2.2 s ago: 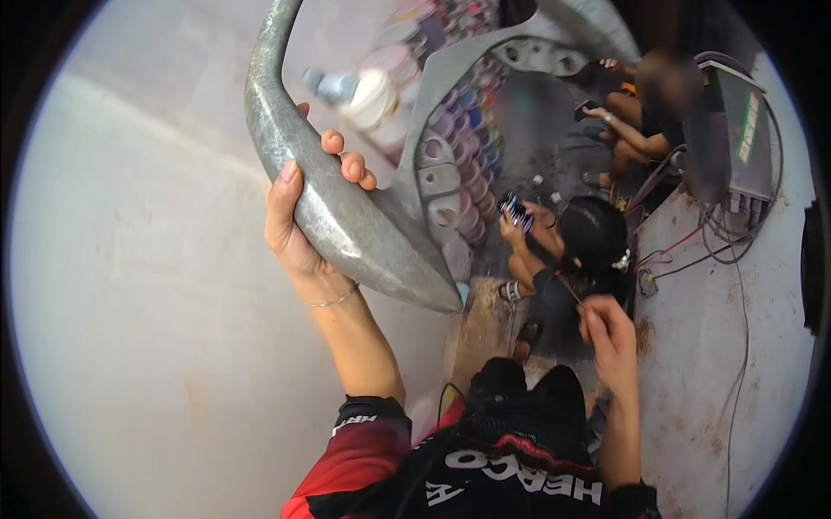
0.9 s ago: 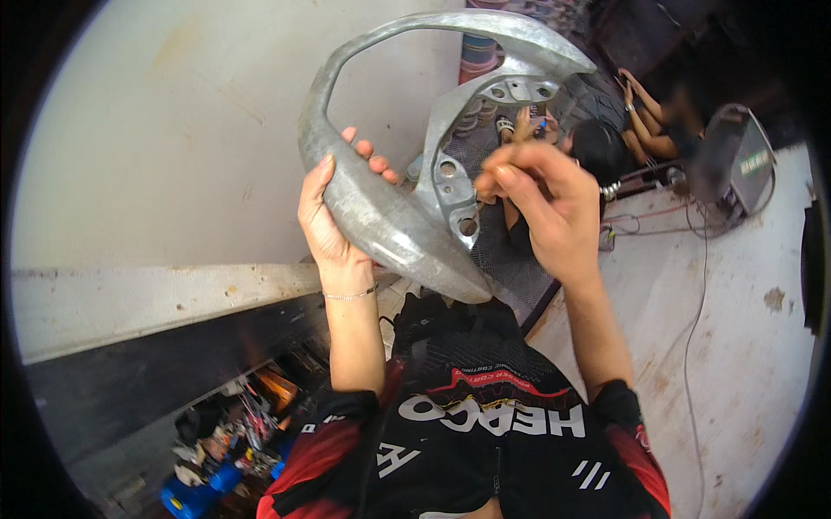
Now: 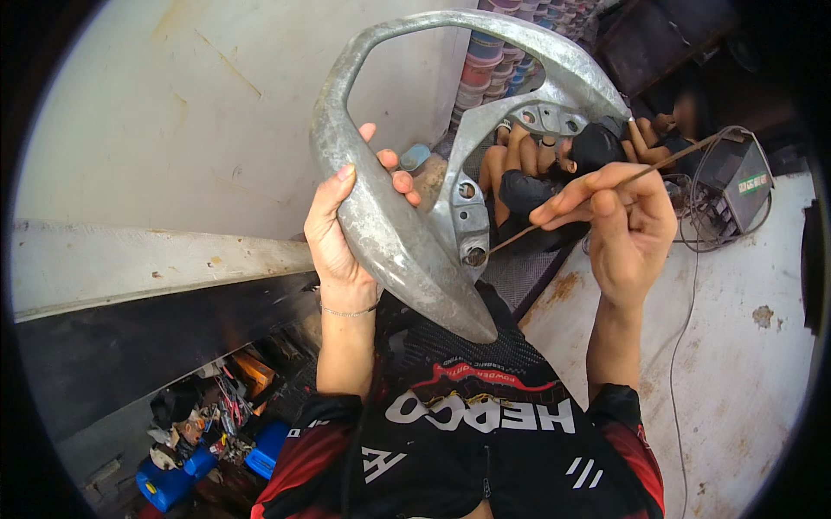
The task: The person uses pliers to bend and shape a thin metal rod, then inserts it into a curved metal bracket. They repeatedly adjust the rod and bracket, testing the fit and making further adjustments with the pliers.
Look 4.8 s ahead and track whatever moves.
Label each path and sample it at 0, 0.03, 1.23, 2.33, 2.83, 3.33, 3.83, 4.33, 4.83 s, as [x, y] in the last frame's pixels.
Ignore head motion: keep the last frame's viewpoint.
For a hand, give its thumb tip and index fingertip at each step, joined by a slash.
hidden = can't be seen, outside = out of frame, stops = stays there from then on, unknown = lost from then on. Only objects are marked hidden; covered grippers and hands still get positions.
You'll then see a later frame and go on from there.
curved grey metal bracket: [396, 240] [399, 242] [403, 251] [397, 249] [396, 246] [398, 249] [402, 246] [407, 240] [408, 221]
thin rusty metal rod: [604, 191] [608, 190] [492, 239] [509, 187] [533, 196] [538, 172] [581, 162] [584, 196] [550, 248]
left hand: [339, 169]/[368, 126] [340, 171]/[367, 127] [329, 192]/[348, 138] [331, 186]/[356, 147] [328, 185]/[352, 142] [329, 188]/[350, 142] [337, 185]/[353, 141] [357, 188]/[356, 155] [429, 209]/[413, 197]
right hand: [602, 194]/[589, 180] [610, 192]/[597, 178] [490, 252]/[482, 230] [523, 223]/[505, 201] [541, 225]/[523, 208] [539, 203]/[525, 188] [575, 176]/[562, 169] [581, 201]/[576, 196] [572, 243]/[567, 237]

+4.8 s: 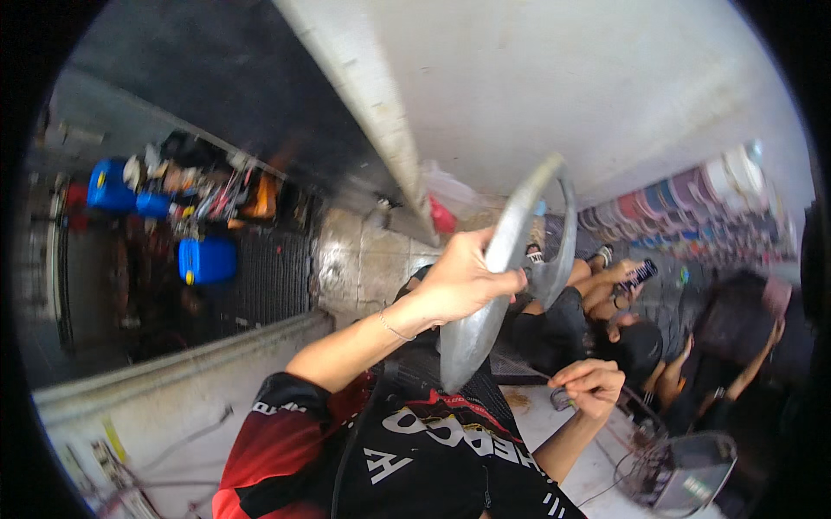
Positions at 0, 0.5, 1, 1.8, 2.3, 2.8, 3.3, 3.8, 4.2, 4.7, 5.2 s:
curved grey metal bracket: [504, 266] [440, 307] [281, 285] [183, 250] [211, 210] [218, 200] [216, 193] [213, 170] stops
thin rusty metal rod: [552, 379] [414, 372] [218, 283] hidden hidden hidden hidden hidden [192, 211] [184, 238] [150, 239]
left hand: [525, 277]/[523, 256] [378, 333]/[403, 277] [221, 313]/[227, 272] [129, 268]/[134, 245] [172, 237]/[174, 219] [172, 228]/[178, 220] [176, 222]/[180, 216] [174, 208]/[174, 203] [165, 208]/[157, 202] [170, 244]/[176, 239] [149, 249]/[155, 246]
right hand: [566, 391]/[568, 385] [439, 381]/[430, 378] [216, 274]/[223, 268] [167, 195]/[163, 188] [178, 193]/[176, 188] [191, 188]/[192, 180] [192, 180]/[192, 172] [186, 181]/[191, 180] [189, 213]/[197, 218] [201, 223]/[204, 223] [234, 208]/[235, 214]

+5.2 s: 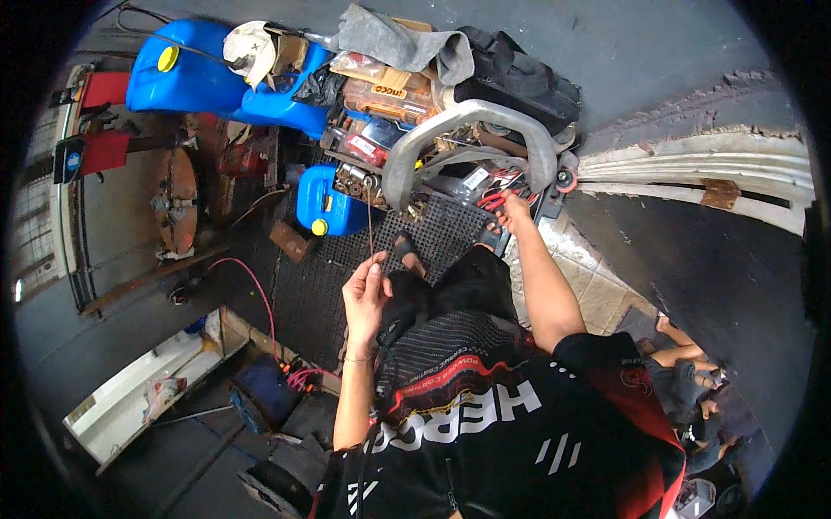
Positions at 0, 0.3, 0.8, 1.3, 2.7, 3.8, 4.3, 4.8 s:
thin rusty metal rod: [370, 234] [346, 225] [248, 229] [162, 300] [159, 312] [175, 284] [171, 388] [172, 412]
red-handled long-nose pliers: [495, 199] [493, 201] [453, 269] [301, 315] [284, 335] [303, 316] [237, 351] [225, 365]
left hand: [377, 264]/[386, 254] [348, 243]/[361, 235] [244, 227]/[256, 216] [168, 302]/[167, 287] [163, 324]/[183, 299] [171, 286]/[182, 245] [182, 389]/[166, 361] [181, 419]/[170, 400]
right hand: [501, 191]/[500, 201] [509, 205]/[508, 211] [453, 305]/[449, 305] [298, 347]/[312, 349] [284, 358]/[301, 369] [298, 338]/[312, 340] [238, 364]/[252, 381] [226, 368]/[231, 391]

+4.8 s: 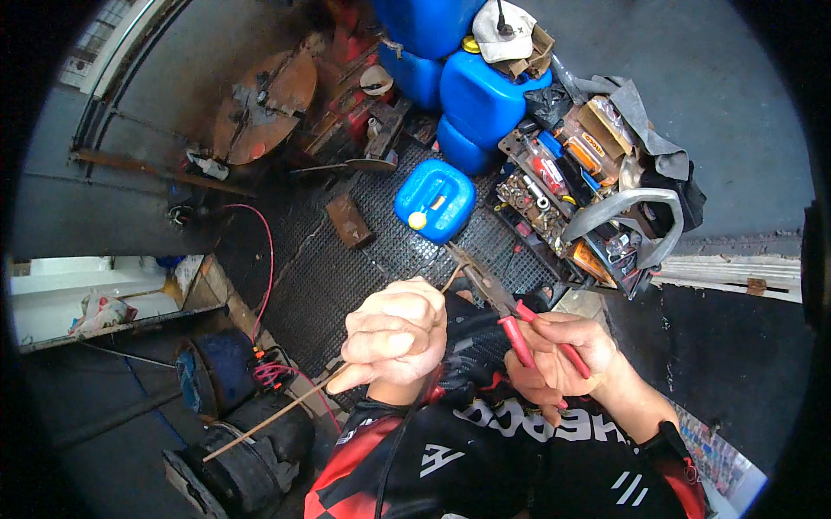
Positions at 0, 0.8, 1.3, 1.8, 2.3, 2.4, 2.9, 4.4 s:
thin rusty metal rod: [331, 380] [285, 343] [328, 191] [303, 187] [352, 241] [341, 229] [364, 232] [378, 249]
red-handled long-nose pliers: [504, 306] [495, 302] [494, 288] [503, 279] [509, 284] [514, 292] [508, 281] [501, 270]
left hand: [326, 400]/[406, 344] [276, 366]/[381, 329] [322, 210]/[432, 209] [304, 191]/[367, 158] [345, 251]/[441, 218] [333, 244]/[423, 211] [360, 248]/[455, 219] [370, 265]/[465, 227]
right hand: [546, 306]/[548, 344] [511, 323]/[502, 344] [498, 310]/[509, 326] [502, 312]/[500, 315] [511, 317]/[516, 319] [520, 323]/[524, 322] [510, 312]/[516, 322] [502, 297]/[507, 299]

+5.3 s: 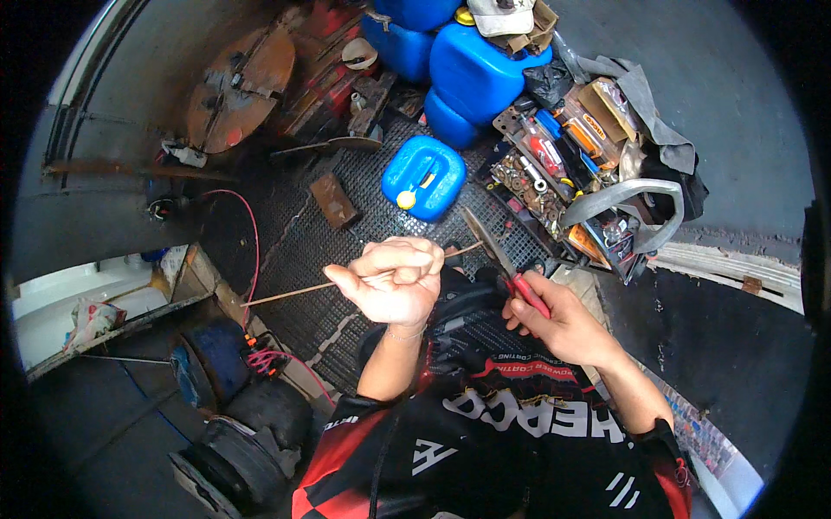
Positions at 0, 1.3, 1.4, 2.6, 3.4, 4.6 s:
thin rusty metal rod: [335, 284] [502, 275] [503, 276] [520, 326] [517, 326] [505, 280]
red-handled long-nose pliers: [513, 276] [535, 270] [536, 274] [567, 318] [563, 320] [536, 280]
left hand: [315, 277]/[416, 263] [492, 282]/[508, 285] [492, 284]/[509, 287] [523, 345]/[528, 321] [512, 337]/[527, 333] [500, 275]/[506, 303]
right hand: [513, 303]/[515, 306] [526, 292]/[538, 257] [525, 298]/[538, 260] [556, 338]/[558, 317] [564, 345]/[554, 336] [537, 290]/[545, 287]

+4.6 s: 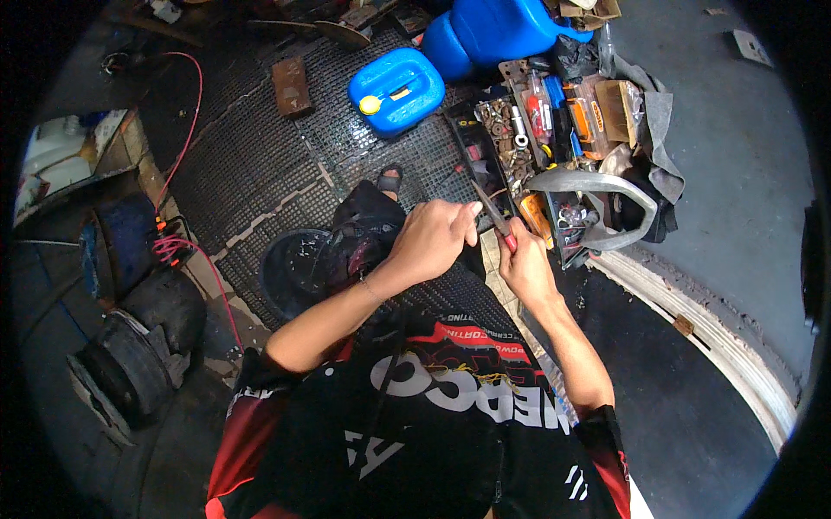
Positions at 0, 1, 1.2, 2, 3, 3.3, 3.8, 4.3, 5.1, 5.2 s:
thin rusty metal rod: [478, 211] [478, 213] [479, 214] [424, 255] [498, 193] [481, 179] [478, 182] [471, 173] [475, 184] [476, 183]
red-handled long-nose pliers: [501, 226] [520, 223] [520, 226] [535, 262] [554, 204] [513, 224] [505, 218] [509, 222] [512, 209] [512, 208]
left hand: [476, 204]/[467, 237] [473, 218]/[463, 239] [473, 220]/[464, 238] [479, 249]/[475, 246] [474, 212]/[480, 168] [463, 198]/[455, 145] [464, 197]/[453, 149] [458, 189]/[445, 140] [463, 192]/[458, 147] [463, 192]/[459, 146]
right hand: [499, 237]/[508, 238] [530, 239]/[536, 225] [527, 246]/[534, 234] [527, 271]/[538, 275] [539, 211]/[529, 201] [522, 248]/[524, 227] [522, 243]/[524, 216] [518, 244]/[519, 223] [522, 231]/[527, 222] [522, 230]/[527, 223]

